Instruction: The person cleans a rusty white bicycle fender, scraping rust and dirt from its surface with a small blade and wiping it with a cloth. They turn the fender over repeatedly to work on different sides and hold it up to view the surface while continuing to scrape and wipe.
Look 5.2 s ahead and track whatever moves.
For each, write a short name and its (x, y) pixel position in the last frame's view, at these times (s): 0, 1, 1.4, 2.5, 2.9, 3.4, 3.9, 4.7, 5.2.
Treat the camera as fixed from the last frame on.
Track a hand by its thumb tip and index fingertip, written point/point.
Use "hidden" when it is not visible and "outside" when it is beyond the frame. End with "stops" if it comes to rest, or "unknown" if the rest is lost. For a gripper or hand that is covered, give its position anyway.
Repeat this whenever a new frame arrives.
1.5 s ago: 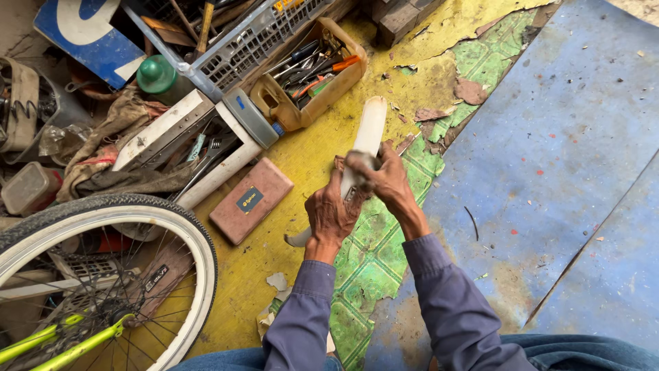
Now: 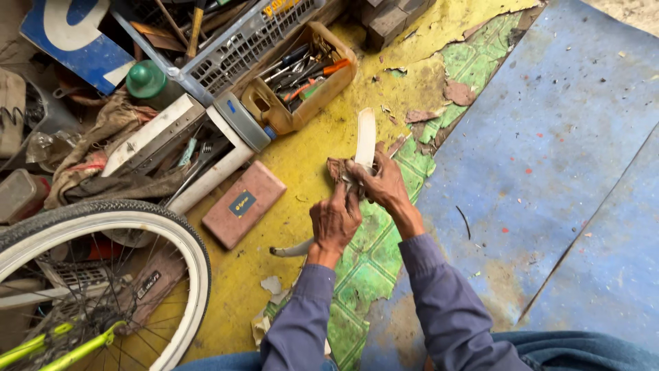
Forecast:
rusty white bicycle fender: (355, 185) (344, 181) (303, 191) (311, 206) (321, 211) (322, 219) (328, 209) (339, 196) (341, 195)
small gray scraping piece: (355, 170) (365, 122) (322, 164) (328, 212) (349, 212) (361, 208) (369, 204) (386, 201) (371, 202)
left hand: (353, 189)/(349, 193) (325, 168)/(339, 161) (323, 190)/(306, 172) (262, 191)/(283, 190) (258, 202)/(277, 204) (270, 202)/(284, 211) (291, 193)/(296, 203) (334, 191)/(322, 201) (336, 191)/(324, 197)
right hand: (350, 163)/(358, 165) (363, 124)/(354, 137) (334, 166)/(324, 171) (336, 213)/(328, 207) (353, 207)/(352, 204) (364, 212)/(353, 205) (372, 205)/(365, 203) (389, 202)/(385, 194) (373, 206)/(367, 201)

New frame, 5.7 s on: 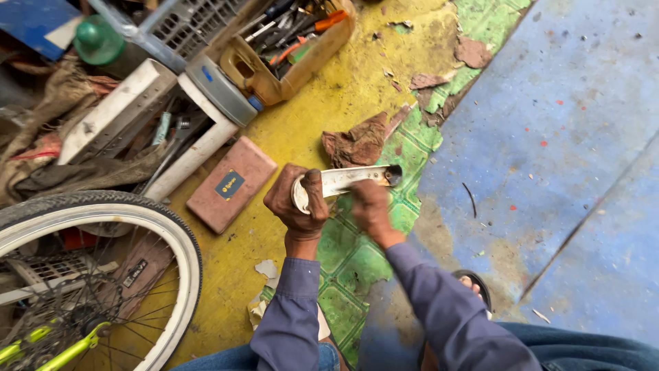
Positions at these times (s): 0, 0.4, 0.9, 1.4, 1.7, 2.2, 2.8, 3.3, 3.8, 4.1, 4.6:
rusty white bicycle fender: (334, 182) (333, 180) (329, 185) (320, 190) (317, 191) (316, 189) (305, 182) (308, 154) (372, 129) (350, 183) (341, 199)
small gray scraping piece: hidden hidden hidden (321, 191) (312, 193) (298, 195) (369, 154) (394, 143) hidden hidden hidden
left hand: (312, 168)/(307, 177) (306, 165)/(303, 176) (302, 164)/(302, 180) (287, 166)/(290, 182) (278, 169)/(286, 181) (263, 175)/(277, 184) (270, 160)/(272, 167) (254, 228)/(265, 190) (344, 192)/(330, 130) (346, 148)/(365, 159) (337, 144)/(357, 161)
right hand: (354, 189)/(347, 185) (342, 194)/(335, 186) (337, 187)/(329, 183) (333, 196)/(323, 184) (324, 200)/(317, 190) (312, 203)/(307, 197) (373, 156)/(368, 155) (406, 130)/(387, 129) (431, 79)/(434, 77) (375, 109)/(369, 97) (348, 125)/(347, 124)

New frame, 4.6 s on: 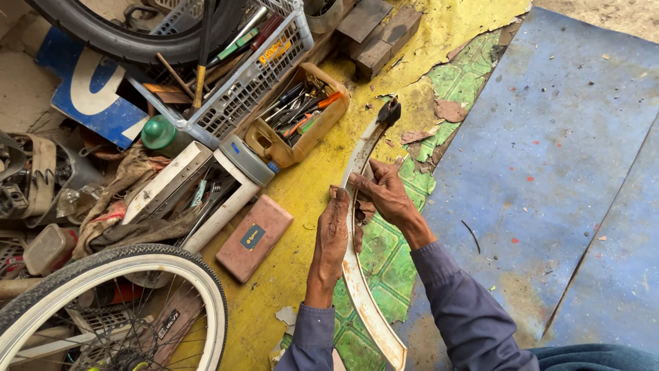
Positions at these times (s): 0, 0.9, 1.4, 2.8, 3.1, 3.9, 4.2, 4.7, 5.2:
rusty white bicycle fender: (349, 242) (336, 241) (349, 248) (354, 235) (357, 236) (360, 239) (358, 240) (369, 243) (374, 244)
small gray scraping piece: hidden (363, 159) (345, 135) (334, 191) (333, 171) (330, 176) (334, 196) (337, 140) (354, 138)
left hand: (338, 192)/(359, 207) (314, 193)/(339, 211) (323, 190)/(355, 206) (314, 186)/(352, 187) (317, 187)/(351, 179) (318, 192)/(350, 181) (317, 189)/(358, 184) (331, 189)/(360, 199) (337, 188)/(362, 198)
right hand: (351, 178)/(351, 177) (371, 166)/(362, 160) (351, 154)/(344, 136) (343, 200)/(338, 193) (346, 205)/(341, 195) (341, 205)/(336, 194) (338, 201)/(332, 193) (354, 167)/(341, 150) (367, 149)/(355, 138)

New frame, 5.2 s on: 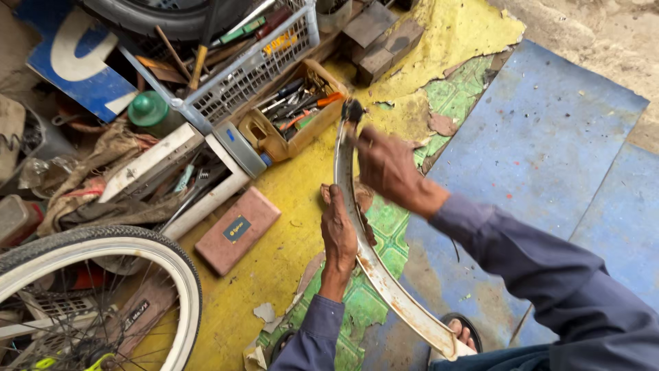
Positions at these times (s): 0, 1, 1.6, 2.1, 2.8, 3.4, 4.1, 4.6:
rusty white bicycle fender: (361, 245) (363, 244) (367, 244) (347, 238) (335, 225) (360, 243) (365, 245) (362, 237)
small gray scraping piece: (352, 139) (351, 151) (349, 135) (343, 178) (335, 237) (349, 132) (363, 120) (360, 121)
left hand: (331, 187)/(352, 199) (335, 192)/(367, 210) (334, 192)/(373, 212) (311, 188)/(333, 179) (304, 183)/(323, 187) (330, 188)/(342, 188) (341, 185)/(356, 195) (338, 183)/(360, 197)
right hand: (363, 151)/(353, 139) (363, 163)/(351, 140) (351, 146)/(348, 150) (346, 226)/(347, 217) (355, 238)/(339, 229) (365, 163)/(350, 145) (376, 144)/(362, 133) (373, 141)/(357, 128)

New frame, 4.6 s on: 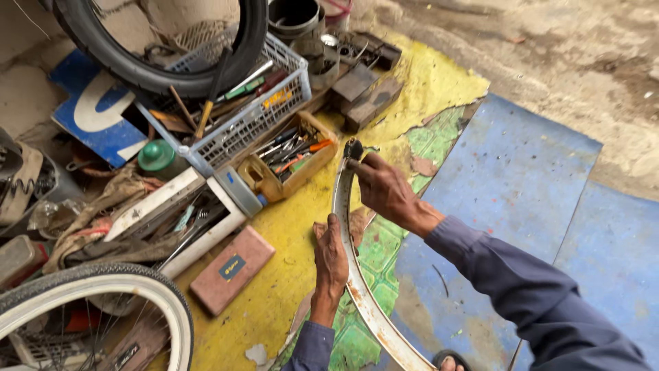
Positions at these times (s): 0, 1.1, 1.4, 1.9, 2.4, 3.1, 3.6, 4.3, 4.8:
rusty white bicycle fender: (353, 273) (338, 242) (333, 242) (340, 245) (330, 247) (298, 217) (277, 205) (250, 207) (230, 202)
small gray scraping piece: (348, 164) (334, 157) (325, 185) (327, 173) (321, 221) (317, 251) (316, 245) (339, 266) (336, 258)
left hand: (329, 220)/(351, 234) (312, 186)/(335, 207) (307, 188)/(337, 196) (311, 190)/(346, 193) (294, 189)/(328, 189) (255, 192)/(289, 193) (239, 194)/(282, 192) (215, 203)/(248, 201) (191, 219)/(236, 196)
right hand: (361, 181)/(345, 170) (335, 193)/(332, 183) (329, 207)/(325, 197) (334, 202)/(330, 192) (329, 234)/(329, 222) (321, 265)/(319, 260) (326, 261)/(320, 256) (353, 276)/(338, 273) (351, 268)/(331, 261)

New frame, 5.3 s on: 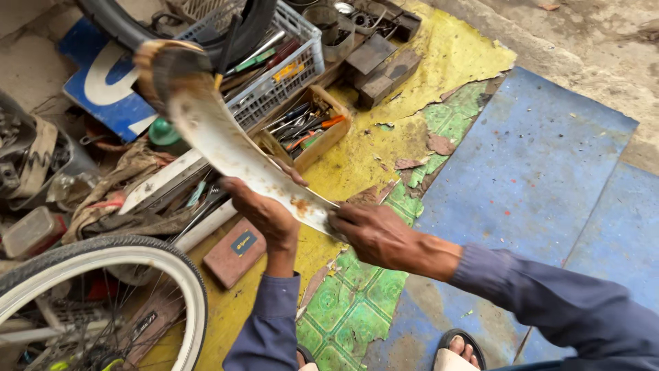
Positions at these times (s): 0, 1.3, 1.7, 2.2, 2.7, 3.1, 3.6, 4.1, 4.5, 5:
rusty white bicycle fender: (263, 177) (266, 184) (275, 178) (288, 182) (289, 187) (274, 186) (246, 185) (254, 178) (265, 181) (294, 197)
small gray scraping piece: (335, 222) (345, 209) (328, 217) (332, 220) (332, 224) (336, 232) (351, 245) (342, 239) (347, 243) (341, 247)
left hand: (222, 183)/(258, 170) (229, 199)/(256, 166) (257, 192)/(260, 178) (259, 188)/(267, 169) (248, 189)/(275, 165) (225, 186)/(271, 165) (203, 197)/(210, 166) (211, 182)/(251, 169) (229, 170)/(268, 172) (262, 163)/(295, 177)
right hand: (351, 237)/(333, 223) (350, 225)/(344, 203) (336, 220)/(333, 200) (328, 219)/(331, 219) (326, 224)/(341, 227) (333, 236)/(336, 226) (343, 246)/(353, 243) (352, 251)/(364, 249) (342, 242)/(354, 238) (344, 259)/(332, 243)

